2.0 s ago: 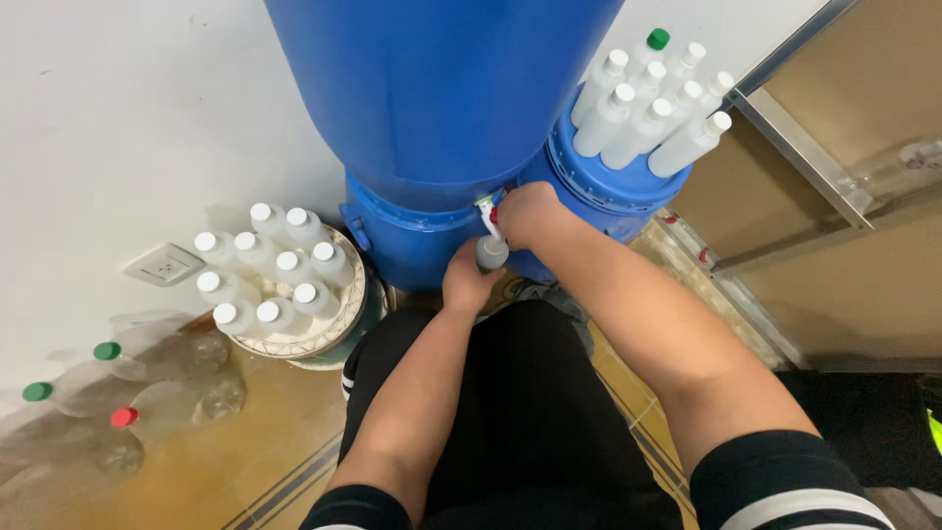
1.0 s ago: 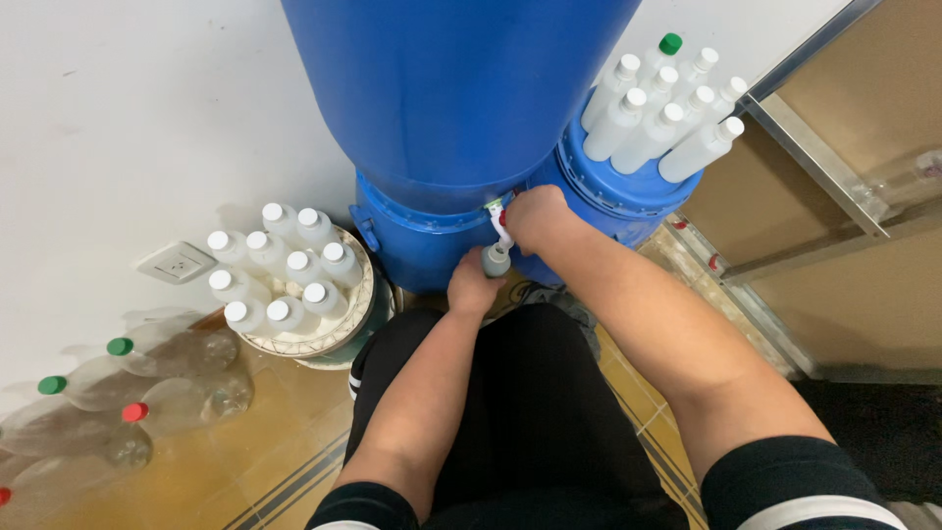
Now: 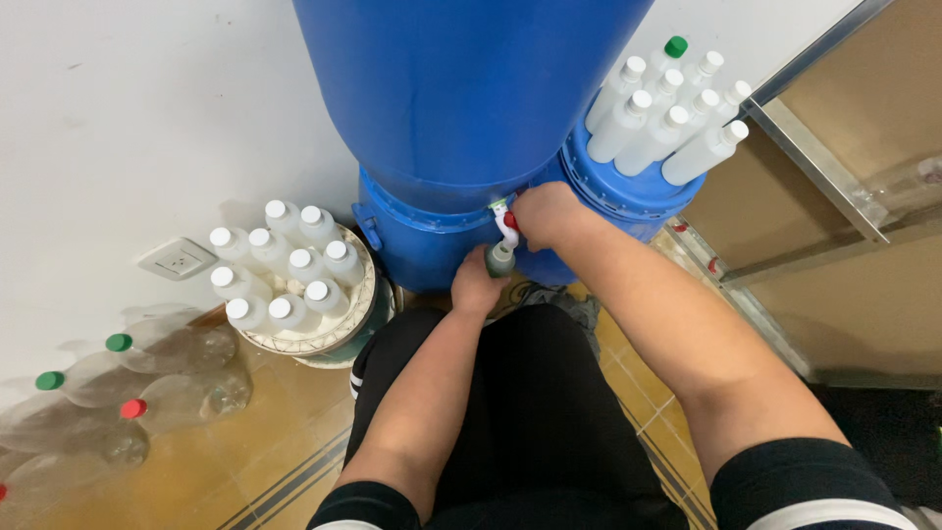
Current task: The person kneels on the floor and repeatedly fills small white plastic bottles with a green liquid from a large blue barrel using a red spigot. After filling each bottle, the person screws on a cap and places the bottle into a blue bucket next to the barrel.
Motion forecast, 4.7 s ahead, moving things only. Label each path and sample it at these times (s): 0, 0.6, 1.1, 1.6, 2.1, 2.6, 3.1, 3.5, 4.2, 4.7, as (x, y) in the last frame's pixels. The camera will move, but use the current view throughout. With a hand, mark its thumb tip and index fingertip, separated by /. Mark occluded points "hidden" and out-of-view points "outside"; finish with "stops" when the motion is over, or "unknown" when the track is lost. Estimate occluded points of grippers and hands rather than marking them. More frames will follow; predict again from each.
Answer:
small translucent plastic bottle: (499, 261) (499, 267) (508, 347) (492, 487) (495, 522) (541, 497) (592, 405) (675, 252) (681, 177) (682, 181)
white screw cap: hidden hidden hidden (545, 401) (550, 348) (569, 377) (594, 354) (680, 221) (685, 158) hidden
left hand: (511, 275)/(488, 246) (513, 283)/(490, 252) (537, 349)/(517, 297) (509, 437)/(532, 376) (523, 461)/(530, 386) (554, 478)/(564, 398) (594, 424)/(592, 357) (569, 348)/(548, 275) (515, 322)/(499, 284) (517, 320)/(500, 286)
right hand: (535, 243)/(529, 223) (533, 219)/(520, 205) (487, 344)/(502, 297) (569, 477)/(529, 468) (538, 380)/(575, 377) (623, 462)/(654, 412) (600, 388)/(619, 358) (673, 228)/(686, 230) (673, 158)/(701, 162) (649, 136)/(670, 126)

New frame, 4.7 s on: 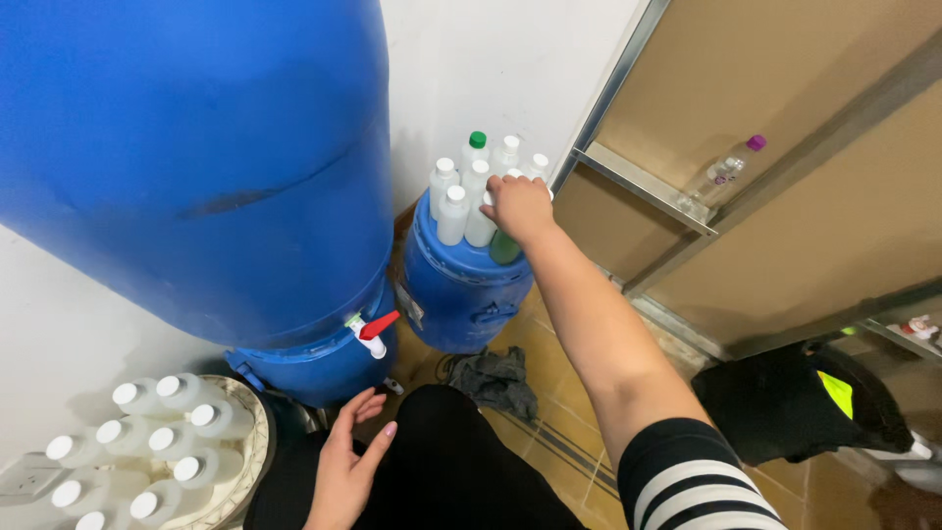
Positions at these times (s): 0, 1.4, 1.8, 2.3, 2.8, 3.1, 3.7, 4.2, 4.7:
small translucent plastic bottle: (481, 222) outside outside (389, 493) (385, 383) (383, 374) (393, 364) stops
red spigot handle: (378, 324) (378, 324) (378, 324) (378, 324) (387, 327) (382, 330) (388, 351) (380, 340) (387, 339)
white screw cap: (490, 196) outside outside (423, 475) hidden hidden hidden hidden hidden
left hand: (392, 421)/(374, 388) outside/(435, 488) outside/(433, 484) (398, 482)/(411, 435) (407, 392)/(382, 361) (408, 379)/(379, 353) (417, 372)/(389, 342) stops
right hand: (483, 207)/(498, 194) outside outside (426, 449)/(411, 434) (401, 341)/(408, 308) (384, 339)/(406, 310) (375, 330)/(417, 344) (383, 358)/(410, 331) (396, 362)/(411, 327)

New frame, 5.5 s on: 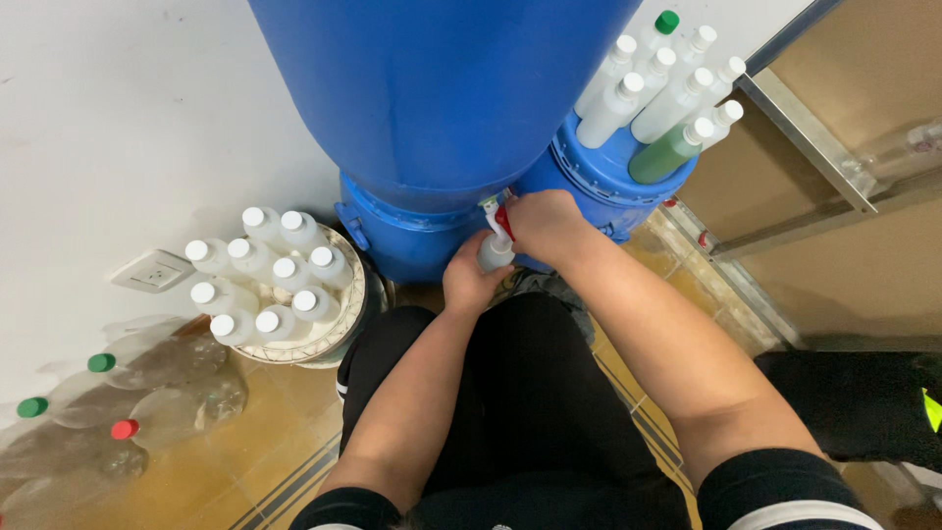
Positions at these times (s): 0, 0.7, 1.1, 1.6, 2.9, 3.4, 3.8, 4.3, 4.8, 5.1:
right hand: (518, 246)/(518, 202) (519, 244)/(518, 203) (519, 242)/(518, 206) (520, 235)/(519, 206) (523, 215)/(519, 204) (521, 210)/(521, 211) (517, 206)/(524, 216) (516, 204)/(522, 214) (517, 202)/(527, 217) (518, 205)/(527, 222)

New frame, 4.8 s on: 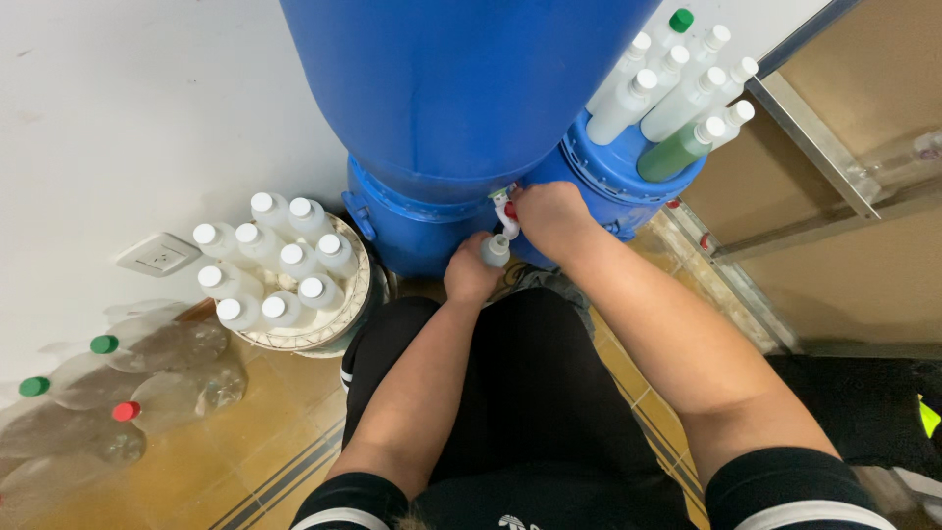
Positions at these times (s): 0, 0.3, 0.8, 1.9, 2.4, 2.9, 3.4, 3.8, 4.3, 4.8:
right hand: (525, 193)/(534, 209) (526, 197)/(534, 214) (525, 196)/(534, 217) (526, 202)/(526, 221) (521, 207)/(517, 215) (520, 206)/(517, 212) (523, 213)/(518, 215) (525, 209)/(521, 214) (525, 205)/(520, 209) (525, 194)/(529, 202)

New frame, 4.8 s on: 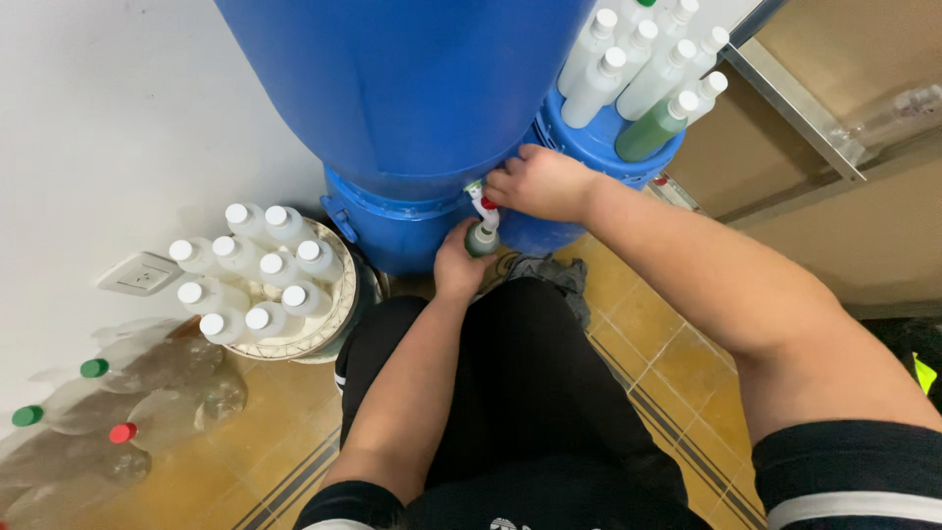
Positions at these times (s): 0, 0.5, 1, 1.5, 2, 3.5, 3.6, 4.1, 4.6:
small translucent plastic bottle: (481, 240) (491, 290) (533, 366) (547, 403) (548, 403) (568, 297) (592, 242) (648, 135) (644, 143)
white screw cap: hidden hidden (570, 364) (615, 404) (615, 407) (598, 276) (635, 203) hidden hidden
left hand: (495, 254)/(475, 219) (502, 305)/(495, 259) (560, 376)/(550, 310) (573, 408)/(574, 334) (579, 406)/(575, 333) (591, 317)/(573, 255) (582, 303)/(543, 224) (525, 282)/(507, 241) (522, 279)/(509, 246)
right hand: (500, 183)/(505, 191) (480, 312)/(500, 261) (559, 365)/(528, 325) (590, 415)/(600, 392) (591, 411)/(606, 396) (588, 285)/(585, 257) (619, 217)/(625, 187) (632, 91)/(659, 83) (597, 84)/(616, 61)

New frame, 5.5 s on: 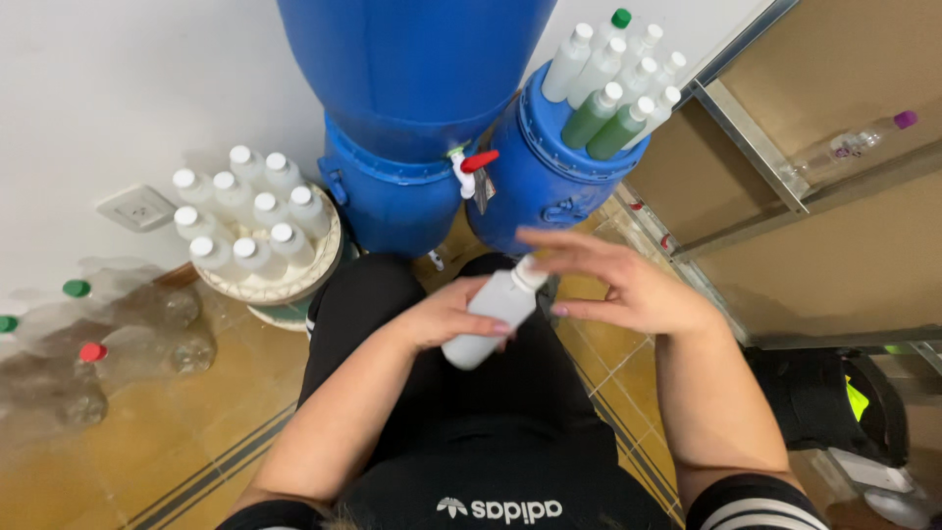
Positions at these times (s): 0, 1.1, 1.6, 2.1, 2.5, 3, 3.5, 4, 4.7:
small translucent plastic bottle: (490, 318) (454, 229) (463, 214) stops
red spigot handle: (480, 160) (480, 160) (471, 169) (471, 184) (471, 183) (471, 183) (470, 185) (469, 182) (468, 173)
left hand: (507, 337)/(520, 313) (473, 244)/(455, 212) (482, 230)/(456, 200) stops
right hand: (553, 306)/(522, 268) (496, 184)/(507, 151) (472, 188)/(493, 160) (458, 165)/(491, 192) (457, 167)/(493, 188) (458, 168)/(493, 191) stops

